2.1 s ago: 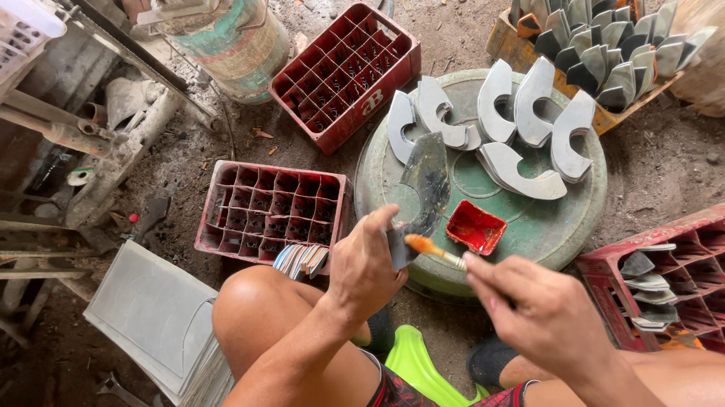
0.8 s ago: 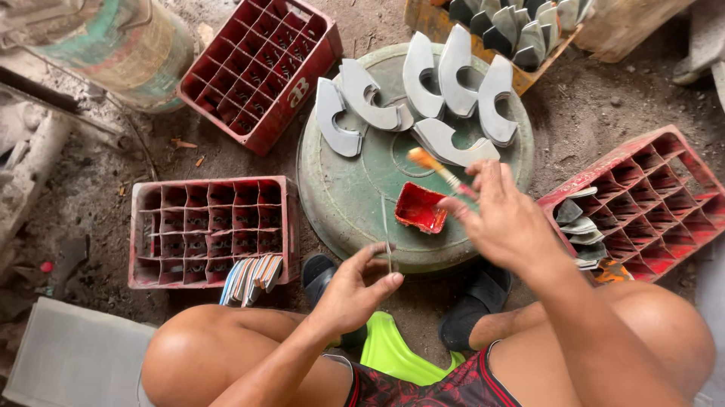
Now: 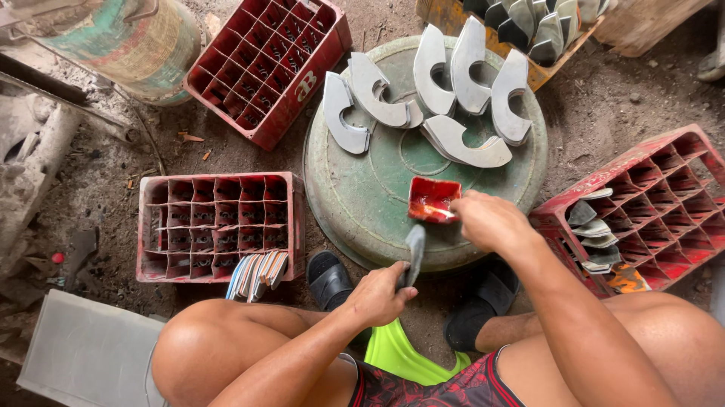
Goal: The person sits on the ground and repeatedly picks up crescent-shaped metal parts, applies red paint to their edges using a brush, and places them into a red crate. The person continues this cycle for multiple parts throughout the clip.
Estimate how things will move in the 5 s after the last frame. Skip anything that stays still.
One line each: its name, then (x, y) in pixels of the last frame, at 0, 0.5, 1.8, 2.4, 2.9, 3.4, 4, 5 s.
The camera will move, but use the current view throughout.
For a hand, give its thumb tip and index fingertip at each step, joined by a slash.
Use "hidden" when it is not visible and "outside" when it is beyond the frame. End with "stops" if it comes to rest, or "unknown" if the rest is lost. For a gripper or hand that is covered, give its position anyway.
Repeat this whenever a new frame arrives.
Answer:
paint-stained toothbrush: (449, 215) (441, 219) (492, 184) (455, 197) (460, 195) (445, 220) (453, 195) (489, 211)
dark crescent-shaped metal part: (413, 256) (421, 258) (385, 229) (401, 249) (400, 253) (400, 255) (389, 246) (412, 227)
left hand: (413, 294)/(407, 269) (407, 296)/(405, 266) (389, 252)/(395, 230) (391, 278)/(418, 246) (390, 285)/(415, 253) (401, 297)/(417, 255) (397, 296)/(408, 250) (376, 270)/(389, 231)
right hand: (467, 219)/(456, 211) (446, 228)/(445, 216) (508, 207)/(478, 192) (469, 224)/(459, 196) (475, 226)/(467, 196) (463, 243)/(457, 209) (463, 230)/(458, 198) (511, 236)/(503, 208)

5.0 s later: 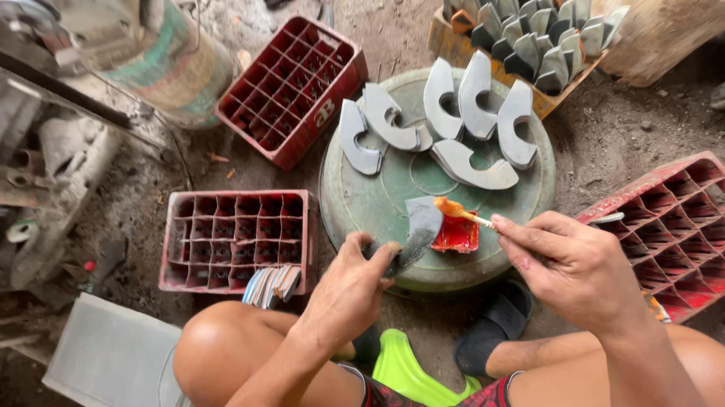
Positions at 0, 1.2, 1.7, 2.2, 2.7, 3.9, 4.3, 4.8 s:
paint-stained toothbrush: (485, 223) (491, 210) (466, 251) (474, 236) (471, 243) (487, 214) (442, 264) (515, 196)
dark crescent-shaped metal part: (417, 240) (431, 251) (421, 251) (416, 244) (414, 245) (415, 242) (408, 237) (417, 246)
left hand: (383, 281)/(394, 244) (373, 281)/(402, 250) (367, 277)/(392, 246) (375, 275)/(390, 242) (369, 277)/(388, 244) (373, 279)/(387, 244) (365, 275)/(379, 239) (380, 284)/(388, 247)
right hand: (507, 246)/(497, 219) (509, 231)/(496, 208) (481, 266)/(473, 249) (494, 255)/(483, 233) (487, 265)/(477, 245) (498, 233)/(493, 209) (462, 278)/(449, 255) (514, 224)/(521, 203)

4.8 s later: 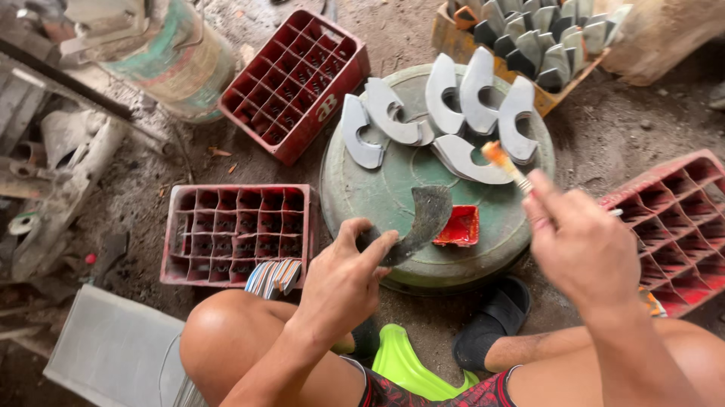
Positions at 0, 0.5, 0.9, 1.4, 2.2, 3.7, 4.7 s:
paint-stained toothbrush: (520, 181) (604, 202) outside outside outside outside outside
dark crescent-shaped metal part: (420, 232) (469, 238) (654, 288) (719, 283) (616, 229) hidden hidden
left hand: (383, 269)/(392, 232) (463, 300)/(471, 244) (551, 357)/(574, 242) (636, 308)/(603, 249) (622, 243)/(605, 214) (693, 213)/(670, 219) (662, 196)/(663, 205)
right hand: (519, 209)/(526, 189) (573, 260)/(547, 192) (715, 279)/(689, 238) outside outside outside outside

